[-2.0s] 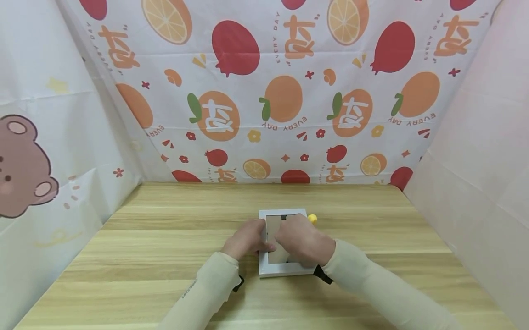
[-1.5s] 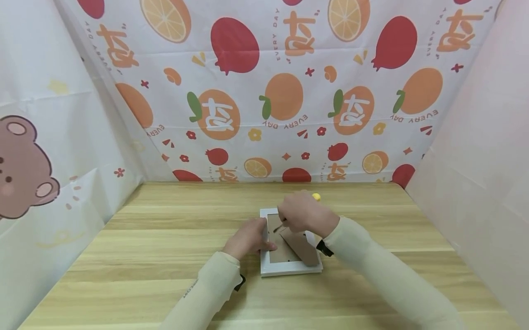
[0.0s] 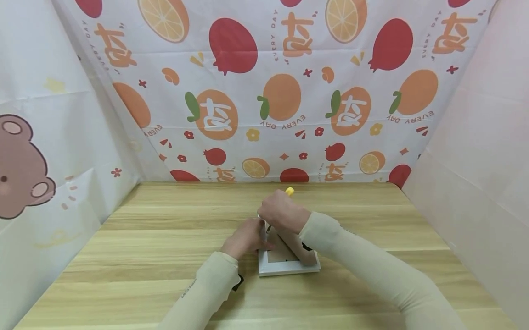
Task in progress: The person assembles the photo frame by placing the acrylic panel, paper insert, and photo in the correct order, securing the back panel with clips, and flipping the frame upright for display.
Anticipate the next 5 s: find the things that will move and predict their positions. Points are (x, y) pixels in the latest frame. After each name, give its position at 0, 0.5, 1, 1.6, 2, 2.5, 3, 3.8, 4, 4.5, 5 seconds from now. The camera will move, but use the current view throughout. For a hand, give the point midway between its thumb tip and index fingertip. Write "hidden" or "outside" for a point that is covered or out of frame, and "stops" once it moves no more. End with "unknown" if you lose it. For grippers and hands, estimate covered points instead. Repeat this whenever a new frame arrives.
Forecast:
yellow-handled screwdriver: (279, 210) (280, 211) (280, 210) (281, 211) (281, 212) (288, 207) (301, 204) (331, 208) (337, 209) (341, 209) (337, 215)
right hand: (261, 218) (260, 219) (261, 219) (261, 220) (262, 221) (268, 218) (279, 217) (298, 217) (305, 217) (320, 213) (321, 217)

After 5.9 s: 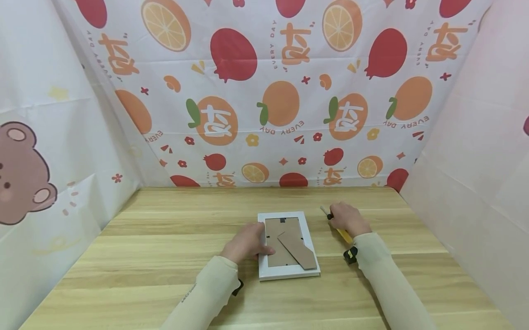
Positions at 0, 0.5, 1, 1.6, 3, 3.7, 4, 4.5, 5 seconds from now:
white photo frame: (287, 244) (287, 245) (287, 244) (287, 244) (281, 230) (272, 229) (277, 230) (287, 234) (287, 237)
left hand: (256, 246) (257, 247) (256, 245) (255, 248) (254, 223) (262, 210) (274, 218) (278, 227) (258, 223)
right hand: (319, 222) (315, 212) (302, 220) (294, 236) (285, 230) (274, 209) (274, 197) (276, 206) (280, 210)

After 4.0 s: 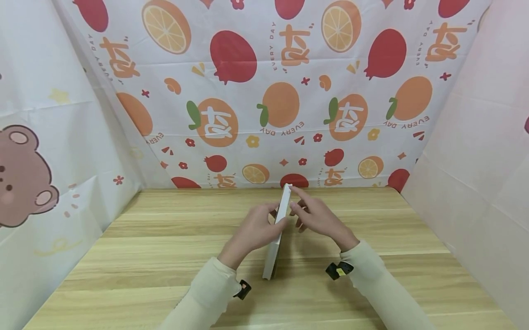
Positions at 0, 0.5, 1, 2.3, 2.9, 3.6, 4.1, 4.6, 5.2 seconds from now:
white photo frame: (278, 231) (287, 234) (287, 238) (282, 226) (280, 231) (277, 236) (277, 233) stops
left hand: (274, 219) (279, 228) (259, 224) (247, 227) (243, 229) (240, 231) (240, 228) stops
right hand: (274, 198) (277, 206) (281, 211) (284, 199) (283, 216) (284, 226) (282, 224) (280, 221) (281, 225)

